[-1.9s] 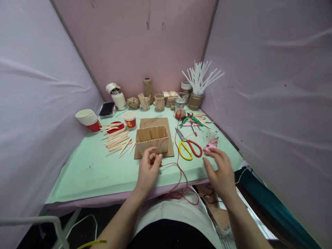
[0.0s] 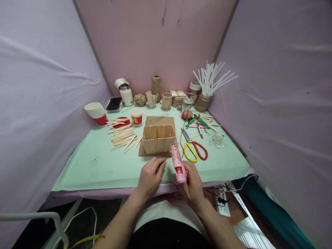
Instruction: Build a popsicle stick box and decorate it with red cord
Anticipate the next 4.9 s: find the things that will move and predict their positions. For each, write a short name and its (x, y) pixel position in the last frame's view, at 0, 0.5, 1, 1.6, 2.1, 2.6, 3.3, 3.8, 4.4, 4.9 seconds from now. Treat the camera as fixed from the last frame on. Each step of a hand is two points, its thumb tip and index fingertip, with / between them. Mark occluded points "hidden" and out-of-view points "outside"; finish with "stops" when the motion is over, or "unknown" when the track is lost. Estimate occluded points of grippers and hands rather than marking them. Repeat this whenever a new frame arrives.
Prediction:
pink hot glue gun: (178, 164) (178, 163) (191, 159) (193, 136) (201, 148) (188, 154) stops
left hand: (164, 163)/(168, 161) (163, 162)/(165, 161) (152, 154)/(135, 139) (156, 139)/(144, 122) (156, 141)/(146, 128) (157, 143)/(146, 130) stops
right hand: (181, 175)/(177, 164) (180, 174)/(178, 163) (189, 168)/(185, 163) (193, 139)/(183, 137) (198, 157)/(189, 152) (188, 166)/(181, 163) stops

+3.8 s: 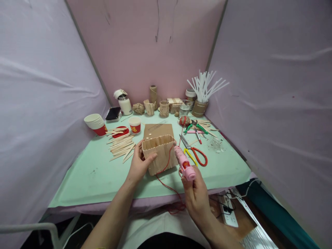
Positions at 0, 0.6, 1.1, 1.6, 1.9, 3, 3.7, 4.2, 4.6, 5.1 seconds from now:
pink hot glue gun: (184, 164) (184, 164) (184, 164) (184, 164) (184, 164) (182, 165) (180, 167) (178, 168) (176, 168) (175, 169)
right hand: (186, 174)/(181, 171) (185, 175)/(180, 172) (185, 175)/(181, 173) (185, 175)/(181, 174) (185, 175)/(181, 174) (183, 177)/(179, 172) (182, 178)/(177, 173) (180, 179)/(175, 175) (178, 180)/(174, 175) (178, 181)/(172, 177)

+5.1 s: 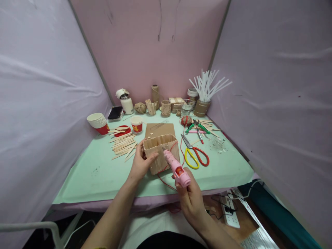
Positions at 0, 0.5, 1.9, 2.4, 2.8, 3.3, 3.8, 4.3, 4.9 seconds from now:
popsicle stick box: (160, 154) (158, 146) stops
pink hot glue gun: (176, 169) (216, 148) (223, 159) stops
red cord: (171, 187) (171, 187) (159, 185) (172, 193) (170, 194) (169, 195) stops
left hand: (157, 153)/(147, 139) (155, 149)/(143, 134) (164, 159)/(159, 153) (154, 154)/(156, 154) (152, 153)/(154, 153) (151, 152)/(152, 153) (150, 151)/(149, 146) stops
right hand: (179, 181)/(174, 176) (213, 156)/(216, 151) (159, 186)/(161, 188) (180, 151)/(180, 150) (175, 142)/(170, 137) (175, 142)/(170, 140) stops

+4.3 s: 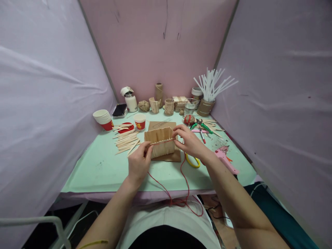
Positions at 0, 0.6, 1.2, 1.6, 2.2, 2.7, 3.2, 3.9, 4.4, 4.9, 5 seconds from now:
popsicle stick box: (160, 142) (159, 143) (159, 143) (159, 143) (159, 143) (159, 144) (159, 144) (160, 144) (159, 147) (162, 152) (162, 153)
left hand: (152, 147)/(151, 144) (152, 147)/(151, 144) (151, 147)/(152, 145) (151, 147)/(151, 145) (151, 147)/(151, 145) (151, 147)/(151, 145) (151, 147)/(151, 145) (149, 148)/(137, 135) (150, 143)/(150, 136) (152, 143)/(154, 139) (153, 144)/(154, 140)
right hand: (177, 139)/(174, 140) (175, 141)/(172, 140) (171, 141)/(170, 141) (171, 142)/(170, 141) (170, 142)/(169, 142) (168, 142)/(167, 142) (167, 143)/(167, 142) (172, 150)/(174, 129) (169, 147)/(168, 135) (171, 146)/(171, 138) (171, 143)/(173, 134)

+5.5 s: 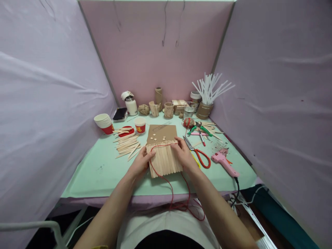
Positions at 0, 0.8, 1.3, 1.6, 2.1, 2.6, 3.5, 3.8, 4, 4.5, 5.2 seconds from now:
popsicle stick box: (164, 159) (165, 161) (166, 161) (165, 160) (164, 157) (162, 148) stops
pink hot glue gun: (223, 161) (223, 161) (223, 161) (223, 161) (223, 161) (223, 161) (223, 161) (223, 161) (220, 159) (222, 159) (173, 162)
left hand: (157, 150)/(156, 145) (159, 149)/(153, 142) (159, 150)/(153, 142) (158, 149)/(152, 142) (158, 150)/(149, 138) (160, 152)/(149, 132) (160, 157)/(151, 135) (161, 161)/(151, 136) (160, 161)/(151, 136) (160, 159)/(152, 139) (159, 157)/(150, 141)
right hand: (172, 142)/(174, 137) (169, 145)/(175, 137) (168, 147)/(175, 136) (174, 145)/(177, 137) (178, 149)/(176, 141) (176, 147)/(176, 147) (173, 151)/(173, 146) (202, 153)/(207, 142) (214, 161)/(225, 154) (220, 159)/(225, 158) (181, 171)/(176, 162)

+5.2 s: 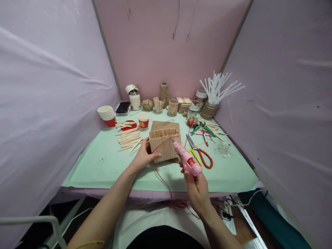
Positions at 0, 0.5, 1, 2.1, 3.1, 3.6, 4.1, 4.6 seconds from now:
pink hot glue gun: (187, 159) (175, 157) (173, 159) stops
right hand: (185, 169)/(180, 160) (178, 167)/(175, 161) (177, 168)/(175, 161) (176, 168)/(175, 163) stops

